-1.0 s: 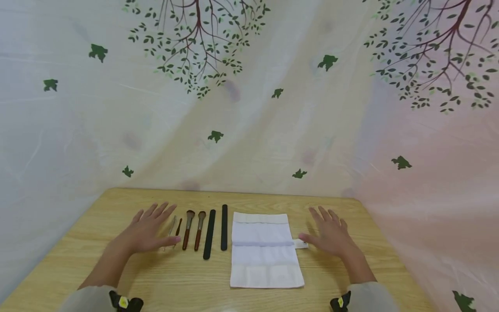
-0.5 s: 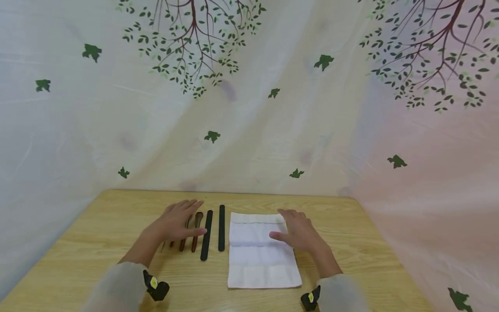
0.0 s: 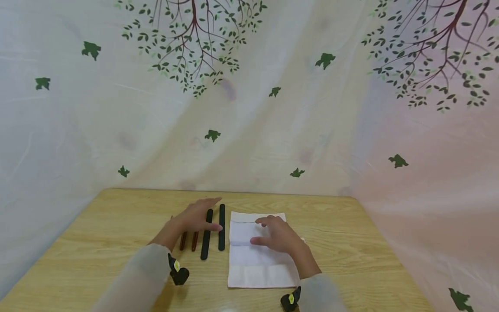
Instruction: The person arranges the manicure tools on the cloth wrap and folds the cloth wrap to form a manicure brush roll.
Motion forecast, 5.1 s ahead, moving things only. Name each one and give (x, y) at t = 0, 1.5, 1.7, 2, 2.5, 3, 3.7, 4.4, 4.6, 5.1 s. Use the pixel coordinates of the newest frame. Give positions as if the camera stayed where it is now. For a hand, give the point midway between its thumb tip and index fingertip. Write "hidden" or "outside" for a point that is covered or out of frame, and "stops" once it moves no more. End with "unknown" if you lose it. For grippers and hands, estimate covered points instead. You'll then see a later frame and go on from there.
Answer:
black nail file: (221, 227) (221, 227) (221, 227) (221, 227) (222, 228) (223, 225) (223, 219) (233, 213) (234, 214) (236, 222)
left hand: (222, 212) (227, 215) (227, 215) (228, 215) (227, 216) (226, 210) (225, 195) (233, 189) (235, 192) (237, 199)
right hand: (254, 231) (240, 241) stops

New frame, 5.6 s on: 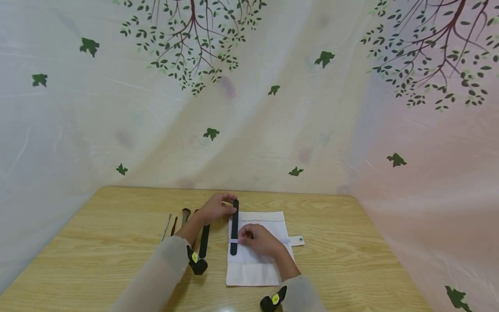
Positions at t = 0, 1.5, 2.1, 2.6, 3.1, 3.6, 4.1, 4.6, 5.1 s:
black nail file: (235, 227) (234, 243) stops
black nail file: (205, 234) (205, 234) (205, 234) (205, 234) (205, 234) (205, 233) (206, 232) (206, 231) (212, 221)
left hand: (237, 204) (236, 222) (227, 212) (214, 208) (210, 213) (210, 215) (212, 215) (210, 213) (216, 195)
right hand: (240, 240) (240, 240) (240, 240) (244, 240) (252, 243) stops

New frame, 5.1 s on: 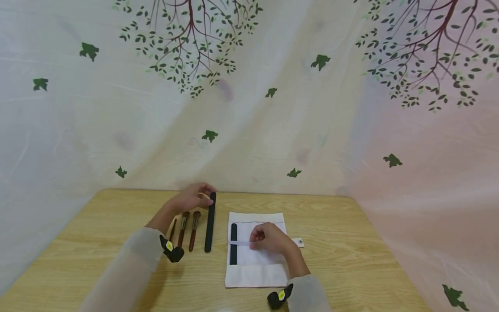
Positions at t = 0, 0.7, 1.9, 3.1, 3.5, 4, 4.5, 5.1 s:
black nail file: (211, 222) (233, 210) (244, 223) (245, 239) stops
left hand: (214, 196) (230, 186) (244, 200) (246, 212) stops

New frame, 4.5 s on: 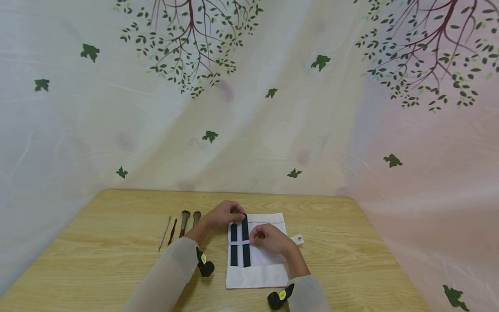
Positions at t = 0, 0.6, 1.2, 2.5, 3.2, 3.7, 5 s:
brown-handled brush: (195, 224) (195, 224) (195, 224) (195, 224) (197, 232) (204, 231) (229, 215)
left hand: (245, 215) (244, 215) (246, 222) (205, 217) (204, 223) (211, 224) (233, 207)

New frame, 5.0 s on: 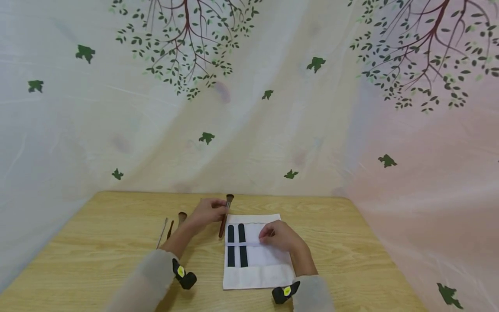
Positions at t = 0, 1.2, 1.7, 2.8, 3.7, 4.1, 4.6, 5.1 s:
brown-handled brush: (225, 216) (251, 218) (252, 220) (253, 226) (254, 238) (255, 245) stops
left hand: (229, 208) (252, 209) (252, 209) (254, 213) (255, 221) (255, 229) (254, 234) (250, 224)

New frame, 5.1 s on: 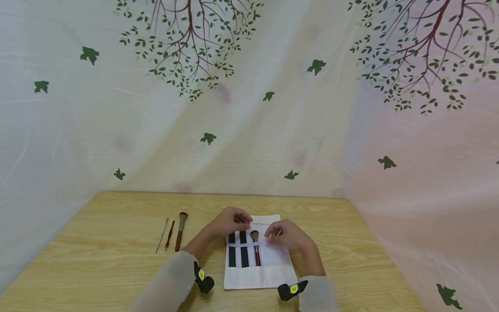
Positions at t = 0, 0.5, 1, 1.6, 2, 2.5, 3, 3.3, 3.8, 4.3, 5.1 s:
brown-handled brush: (180, 232) (180, 232) (180, 232) (180, 233) (184, 233) (193, 227) (211, 222) (228, 219) (247, 213) (260, 218) (263, 224)
left hand: (251, 224) (230, 213) (205, 205) (186, 220) (190, 225) (199, 220) (217, 215) (233, 212) (248, 205) (260, 209) (262, 211)

